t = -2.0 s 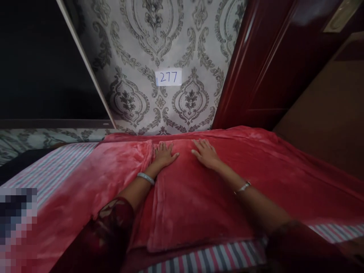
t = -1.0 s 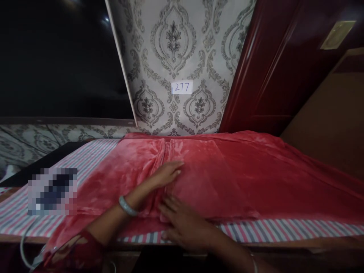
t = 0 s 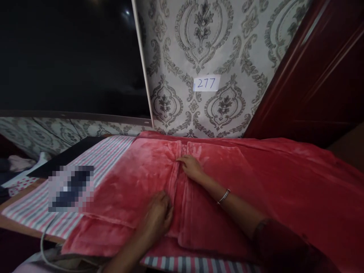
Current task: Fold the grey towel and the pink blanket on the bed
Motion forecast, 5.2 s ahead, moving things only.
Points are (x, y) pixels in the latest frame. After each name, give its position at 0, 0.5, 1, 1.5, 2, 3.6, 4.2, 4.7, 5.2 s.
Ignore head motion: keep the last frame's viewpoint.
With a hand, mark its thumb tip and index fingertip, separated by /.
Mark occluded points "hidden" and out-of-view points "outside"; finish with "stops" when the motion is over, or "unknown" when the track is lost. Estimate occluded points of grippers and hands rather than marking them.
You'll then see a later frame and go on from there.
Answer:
left hand: (168, 206)/(169, 212) (174, 210)/(173, 187) (173, 210)/(173, 187) (159, 204)/(163, 184) (143, 159)/(138, 151) (154, 183)/(156, 167) (183, 204)/(199, 196) (187, 198)/(196, 199) (203, 182)/(208, 170)
right hand: (183, 164)/(176, 161) (167, 168)/(173, 156) (166, 153)/(169, 143) (169, 154)/(174, 146) (169, 154)/(174, 146) (154, 258)/(148, 221) (202, 225)/(199, 202) (212, 239)/(200, 225) unknown

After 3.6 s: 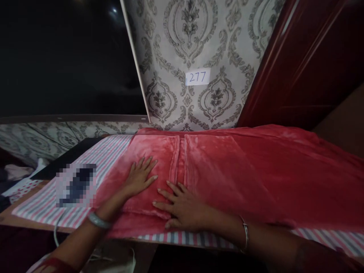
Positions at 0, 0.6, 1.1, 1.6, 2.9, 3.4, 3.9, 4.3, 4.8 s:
small pink fleece blanket: (180, 173) (183, 172) (184, 170) (183, 171) (182, 170) (183, 170) (185, 170) (189, 169) (185, 169)
left hand: (155, 174)/(156, 160) (183, 188)/(197, 180) (186, 184)/(195, 184) (200, 168)/(204, 158) (208, 205)/(212, 182) (198, 219)/(213, 207) (203, 220)/(213, 204) (227, 221)/(237, 199) (220, 217)/(232, 201)
right hand: (160, 233)/(153, 206) (201, 204)/(197, 186) (210, 214)/(199, 204) unknown

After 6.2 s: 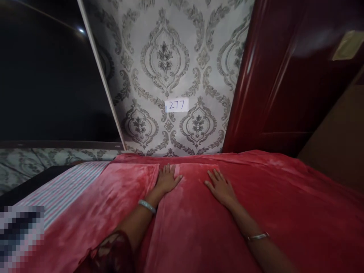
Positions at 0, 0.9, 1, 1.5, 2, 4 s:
small pink fleece blanket: (155, 212) (153, 221) (152, 218) (155, 216) (155, 219) (138, 239)

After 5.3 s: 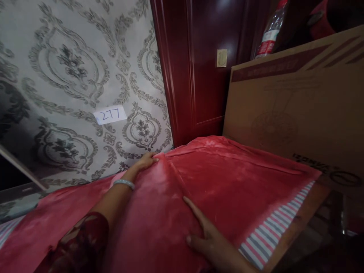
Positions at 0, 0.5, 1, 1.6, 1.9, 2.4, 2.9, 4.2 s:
small pink fleece blanket: (154, 220) (159, 217) (159, 215) (100, 226) (106, 241) (122, 241) (125, 257) (149, 237)
left hand: (158, 160)/(158, 162) (168, 162)/(167, 162) unknown
right hand: (186, 238)/(185, 198) (202, 241)/(200, 209) (199, 244)/(203, 208) (204, 214)/(194, 170) (179, 154)/(167, 139) (205, 238)/(185, 232) (208, 268)/(192, 242) (150, 190)/(156, 182)

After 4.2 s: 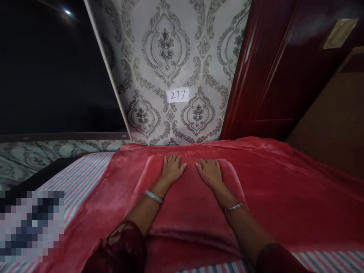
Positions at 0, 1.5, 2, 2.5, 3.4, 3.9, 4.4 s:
small pink fleece blanket: (189, 197) (188, 195) (179, 178) (176, 186) (174, 184) (174, 184) (176, 189)
left hand: (185, 164)/(180, 157) (144, 187)/(146, 186) (129, 169)/(134, 164) unknown
right hand: (196, 164)/(200, 160) (239, 195)/(231, 187) (233, 166)/(228, 154) (226, 189)/(220, 178) (222, 205)/(205, 185) (236, 212)/(217, 195) (187, 165)/(188, 153)

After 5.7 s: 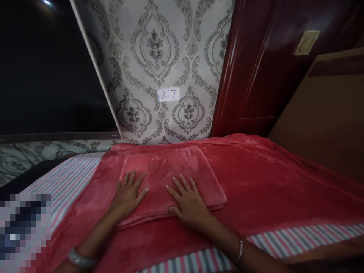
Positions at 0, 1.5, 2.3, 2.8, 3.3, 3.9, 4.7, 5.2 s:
small pink fleece blanket: (166, 184) (166, 182) (167, 198) (171, 208) stops
left hand: (145, 187)/(143, 173) (117, 218)/(132, 199) (99, 138)/(101, 133) (138, 163)/(135, 167) unknown
right hand: (168, 210)/(166, 187) (217, 204)/(202, 186) (220, 132)/(216, 123) (202, 157)/(202, 158) (201, 158)/(202, 156) (178, 177)/(179, 165) (186, 173)/(186, 161) (192, 181)/(194, 167)

